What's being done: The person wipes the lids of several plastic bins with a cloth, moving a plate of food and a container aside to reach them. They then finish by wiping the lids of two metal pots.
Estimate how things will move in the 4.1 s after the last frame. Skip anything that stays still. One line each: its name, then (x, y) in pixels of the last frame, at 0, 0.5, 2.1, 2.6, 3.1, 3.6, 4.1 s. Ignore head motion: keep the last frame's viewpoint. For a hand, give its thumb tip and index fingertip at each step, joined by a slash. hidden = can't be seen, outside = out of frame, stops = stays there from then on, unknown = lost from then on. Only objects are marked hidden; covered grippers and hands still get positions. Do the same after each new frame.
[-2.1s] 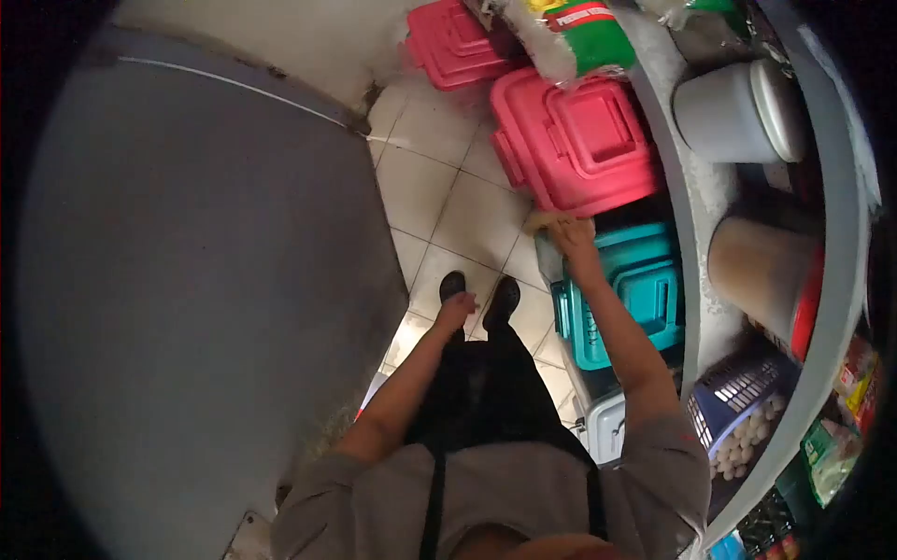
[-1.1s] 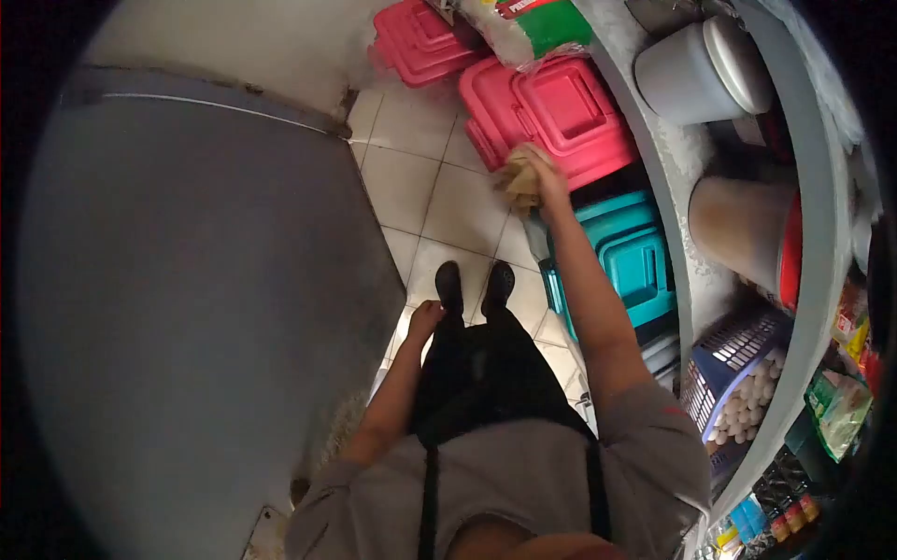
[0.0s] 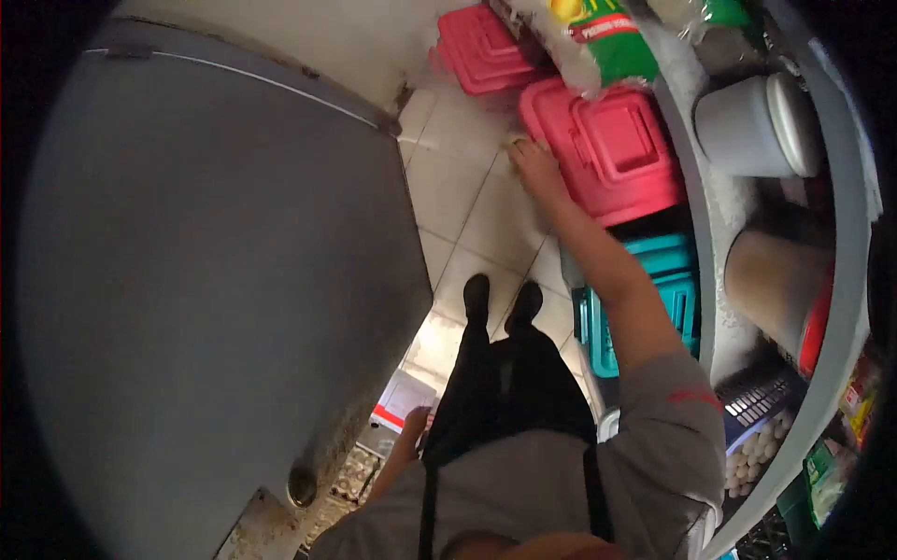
tan cleaning cloth: (519, 143) (568, 134) (593, 391) (509, 498) (553, 461) (588, 467) (642, 457)
left hand: (429, 409)/(431, 407) (402, 411)/(402, 408) (432, 381)/(439, 376) (540, 446)/(537, 432) (600, 462)/(604, 445) (652, 400)/(639, 389) (642, 396)/(629, 385)
right hand: (530, 137)/(530, 122) (581, 156)/(570, 140) (598, 393)/(600, 392) (524, 497)/(521, 495) (570, 460)/(568, 457) (603, 465)/(597, 463) (663, 450)/(663, 451)

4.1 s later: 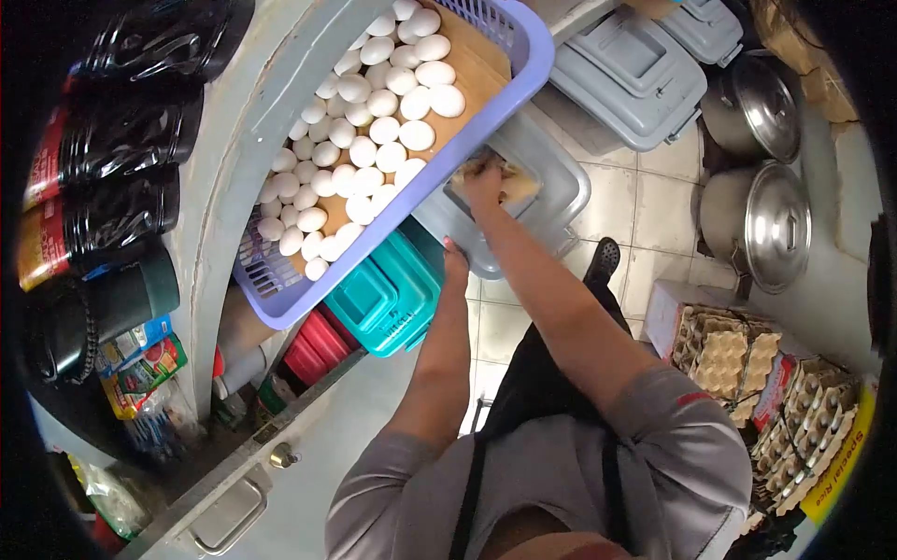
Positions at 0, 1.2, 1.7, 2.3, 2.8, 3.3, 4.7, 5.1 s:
tan cleaning cloth: (505, 182) (484, 181) (465, 221) (727, 292) (791, 243) (783, 134) hidden (780, 146)
left hand: (443, 234)/(459, 234) (483, 326)/(478, 326) (485, 320)/(476, 313) (539, 303)/(531, 300) (714, 219)/(703, 214) (743, 156)/(736, 157) (754, 119)/(756, 110) (762, 110)/(759, 104)
right hand: (470, 166)/(480, 151) (457, 187)/(464, 165) (466, 218)/(457, 217) (757, 293)/(737, 270) (806, 246)/(799, 228) (794, 132)/(793, 126) (784, 98)/(786, 92) (772, 141)/(774, 140)

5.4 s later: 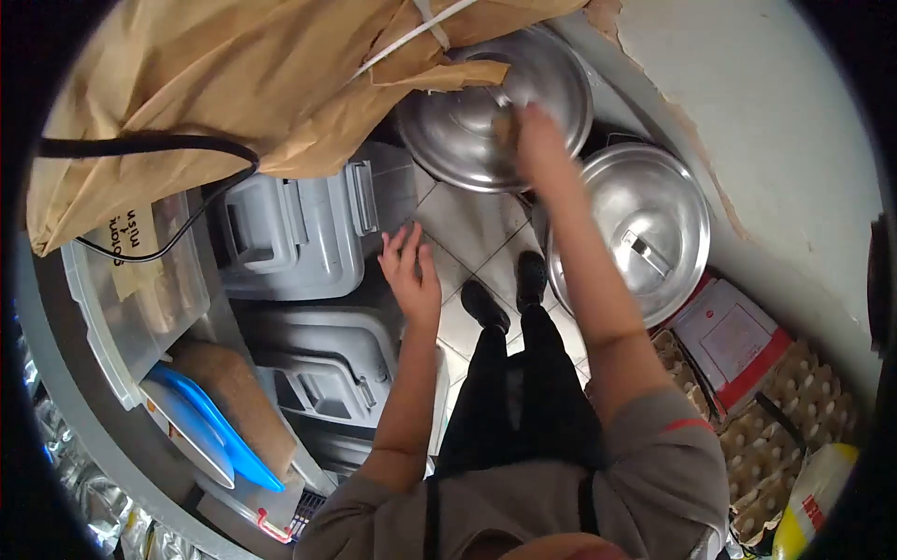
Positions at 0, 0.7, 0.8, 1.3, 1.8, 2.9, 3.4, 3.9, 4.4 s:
tan cleaning cloth: (506, 129) (536, 150) (508, 179) (477, 84) (568, 204) (571, 205) (685, 321) (674, 279) (550, 315)
left hand: (425, 245)/(417, 225) (456, 304)/(458, 290) (461, 308)/(463, 294) (462, 334)/(464, 321) (553, 294)/(553, 268) (509, 269)/(503, 254) (561, 277)/(548, 273) (562, 283)/(547, 271) (506, 365)/(493, 350)
right hand: (515, 125)/(514, 113) (511, 173)/(508, 159) (471, 195)/(467, 180) (494, 96)/(492, 70) (592, 206)/(588, 196) (577, 229)/(584, 217) (700, 310)/(706, 301) (675, 292)/(676, 283) (555, 313)/(567, 308)

